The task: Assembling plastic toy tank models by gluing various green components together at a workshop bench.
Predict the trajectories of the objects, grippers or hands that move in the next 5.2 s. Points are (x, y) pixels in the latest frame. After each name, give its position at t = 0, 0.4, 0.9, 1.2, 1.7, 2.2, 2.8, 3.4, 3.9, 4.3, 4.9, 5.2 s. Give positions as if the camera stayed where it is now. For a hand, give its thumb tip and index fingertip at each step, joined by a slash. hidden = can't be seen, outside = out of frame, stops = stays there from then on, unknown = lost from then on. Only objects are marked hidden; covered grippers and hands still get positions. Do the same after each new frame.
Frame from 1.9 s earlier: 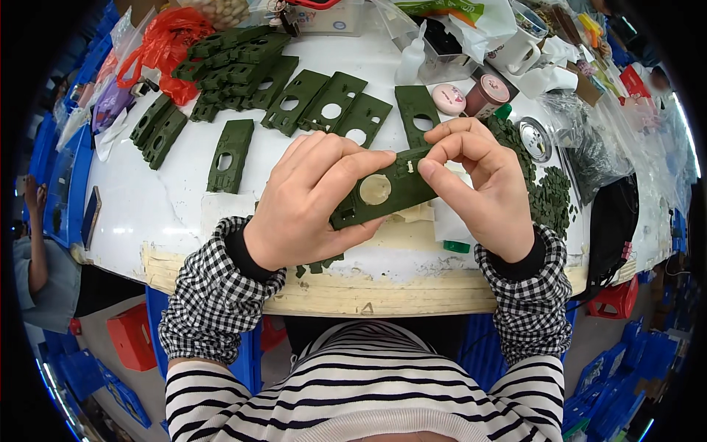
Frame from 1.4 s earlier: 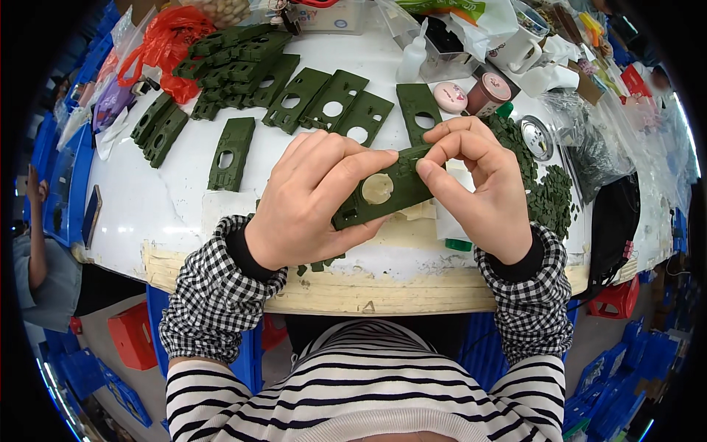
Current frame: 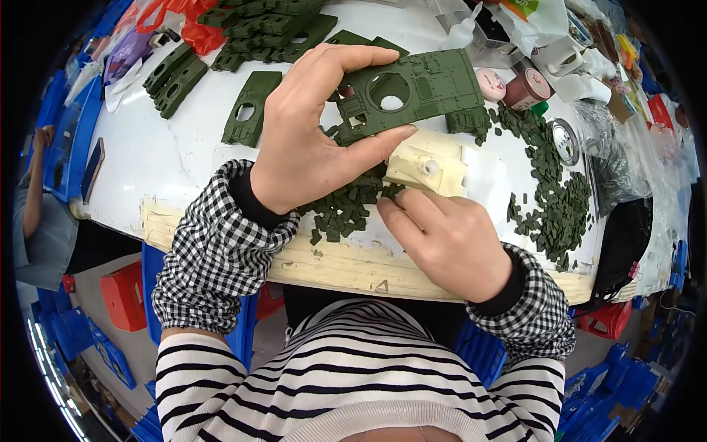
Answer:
green tank hull: (409, 92) (408, 94) (407, 91) (406, 91) (406, 89) (406, 89) (406, 88) (402, 84) (419, 108) (439, 172) (431, 223) (429, 221)
small green plastic hatch piece: hidden hidden hidden (387, 208) (388, 208) (385, 207) (387, 209) (436, 175) (496, 134) (496, 146) (420, 204) (419, 202)
right hand: (404, 226)/(399, 210) (403, 228)/(398, 200) (403, 230)/(399, 210) (404, 240)/(395, 211) (401, 244)/(393, 216) (397, 240)/(393, 210) (403, 246)/(393, 213) (402, 225)/(390, 206) (500, 142)/(489, 125) (500, 163)/(501, 151) (430, 214)/(439, 205) (428, 214)/(437, 204)

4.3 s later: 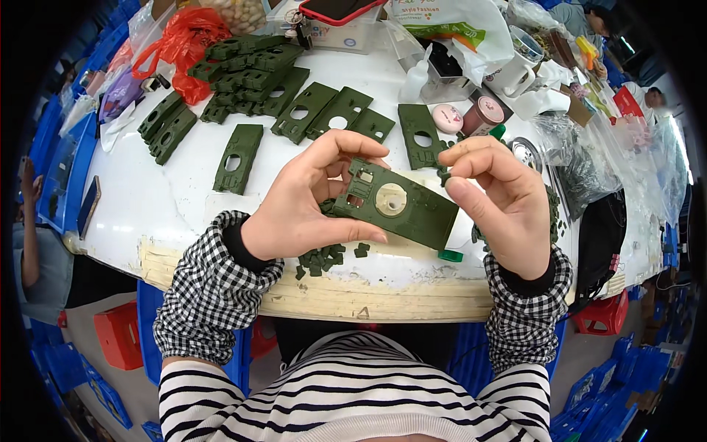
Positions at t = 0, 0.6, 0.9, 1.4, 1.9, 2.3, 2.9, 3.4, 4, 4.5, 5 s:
green tank hull: (400, 206) (398, 250) (396, 249) (395, 244) (396, 243) (379, 269) (368, 179) (347, 165) (352, 168) (347, 159) (348, 164)
small green plastic hatch piece: (445, 177) (385, 235) (385, 233) (384, 231) (383, 230) hidden hidden hidden hidden hidden hidden
tiny green plastic part: hidden hidden hidden hidden hidden hidden hidden hidden (487, 219) (430, 185) (418, 188)
left hand: (381, 244)/(389, 151) (380, 272)/(411, 195) (378, 270)/(409, 196) (379, 267)/(409, 195) (378, 262)/(407, 194) (372, 250)/(412, 187) (381, 221)/(380, 126) (361, 200)/(365, 131) (362, 199)/(374, 136) (362, 194)/(371, 123) (362, 200)/(372, 127)
right hand: (449, 190)/(450, 180) (395, 243)/(402, 234) (394, 243)/(401, 234) (396, 237)/(403, 229) (396, 236)/(405, 229) (407, 263)/(412, 190) (407, 222)/(440, 165) (493, 195)/(498, 183) (494, 218)/(498, 214) (442, 188)/(435, 174) (429, 193)/(427, 182)

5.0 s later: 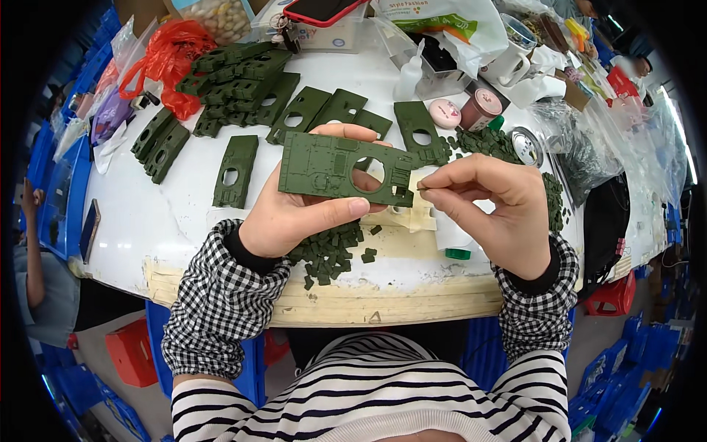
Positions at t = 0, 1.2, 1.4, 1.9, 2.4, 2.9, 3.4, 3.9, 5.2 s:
tiny green plastic part: (421, 189) (402, 206) (402, 206) (400, 206) (398, 206) (391, 182) (393, 182) (393, 185) hidden
left hand: (364, 207)/(368, 129) (368, 212)/(380, 148) unknown
right hand: (433, 194)/(429, 183) (410, 213)/(415, 207) (410, 214)/(416, 208) (409, 212)/(417, 205) (409, 214)/(421, 205) (402, 209)/(402, 179) (404, 206)/(406, 182) (403, 207)/(405, 184) (400, 222)/(426, 167)

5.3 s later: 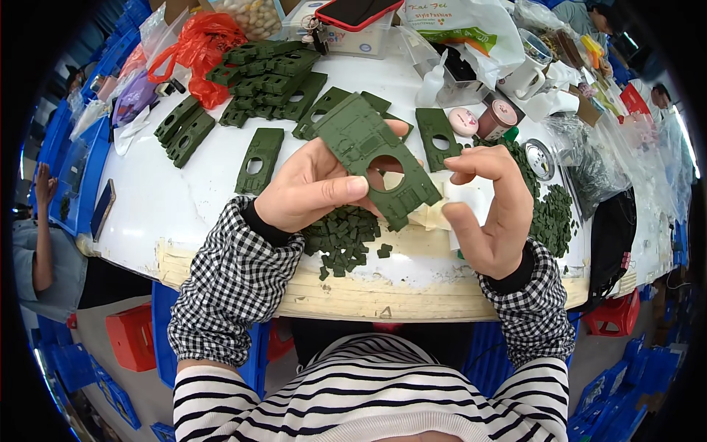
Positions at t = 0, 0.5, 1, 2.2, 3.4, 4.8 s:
green tank hull: (376, 160) (401, 215) (408, 164) (233, 156) (176, 309) hidden
green tank hull: (258, 161) (258, 161) (258, 161) (258, 161) (178, 304) hidden
left hand: (370, 182)/(392, 122) (383, 222)/(413, 187) (392, 207)/(396, 127) (232, 166)/(221, 167) (190, 323)/(179, 318) (145, 278)/(146, 280)
right hand: (433, 204)/(452, 163) (438, 178)/(422, 167) (457, 146)/(448, 148) (445, 160)/(440, 159) (452, 149)/(443, 140) (481, 130)/(476, 129)

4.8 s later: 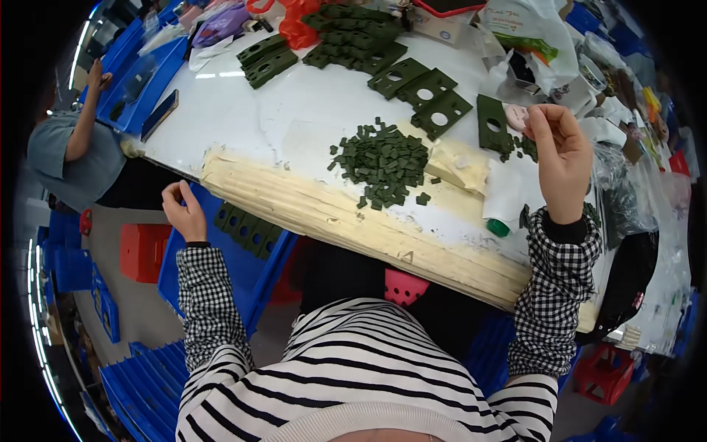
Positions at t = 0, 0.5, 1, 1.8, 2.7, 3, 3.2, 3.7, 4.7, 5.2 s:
green tank hull: (441, 115) (441, 115) (441, 115) (441, 115) (441, 115) (441, 115) (441, 115) (441, 86) (429, 108) (439, 115)
white and green glue bottle: (498, 224) (498, 224) (498, 224) (498, 224) (498, 216) (535, 208) (564, 184) (594, 95) (521, 83) (518, 88)
white tissue: (506, 193) (499, 191) (510, 179) (597, 138) (591, 132) stops
left hand: (184, 182)/(183, 186) (384, 85)/(382, 67) (368, 101)/(364, 84) (364, 107)/(363, 90) (411, 104)/(411, 92) (416, 128)/(425, 119) (416, 132)/(430, 122) (416, 107)/(423, 91) (391, 72)/(425, 77) (420, 131)/(436, 87)
right hand: (530, 116)/(525, 116) (526, 221)/(523, 210) (534, 187)/(536, 185) (608, 149)/(612, 135) (505, 220)/(504, 212) (524, 213)/(541, 195) (530, 184)/(553, 184) (544, 115)/(573, 115) (527, 100)/(493, 94) (528, 99)/(500, 97)

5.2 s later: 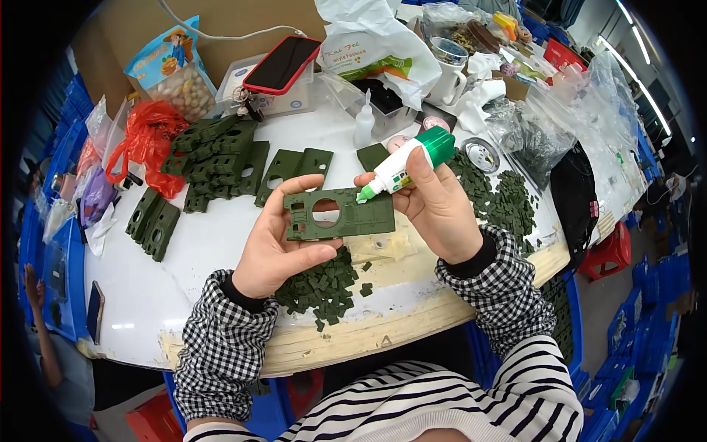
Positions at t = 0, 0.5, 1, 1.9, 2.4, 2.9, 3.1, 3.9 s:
green tank hull: (339, 213) (341, 216) (340, 219) (343, 218) (340, 218) (271, 185) (213, 227) (212, 247)
white and green glue bottle: (407, 164) (434, 151) (425, 162) (422, 167) (419, 168) (502, 133) (586, 147) (561, 170)
left hand: (332, 244)/(321, 181) (337, 252)/(321, 193) (341, 254)/(322, 192) (341, 256)/(323, 191) (340, 255)/(322, 190) (264, 211)/(243, 166) (212, 244)/(191, 215) (213, 259)/(190, 239)
right hand: (416, 145)/(386, 158) (448, 134)/(417, 141) (421, 164)/(407, 154) (412, 177)/(402, 160) (412, 174)/(401, 159) (518, 127)/(474, 117) (604, 148)/(578, 135) (567, 160)/(547, 155)

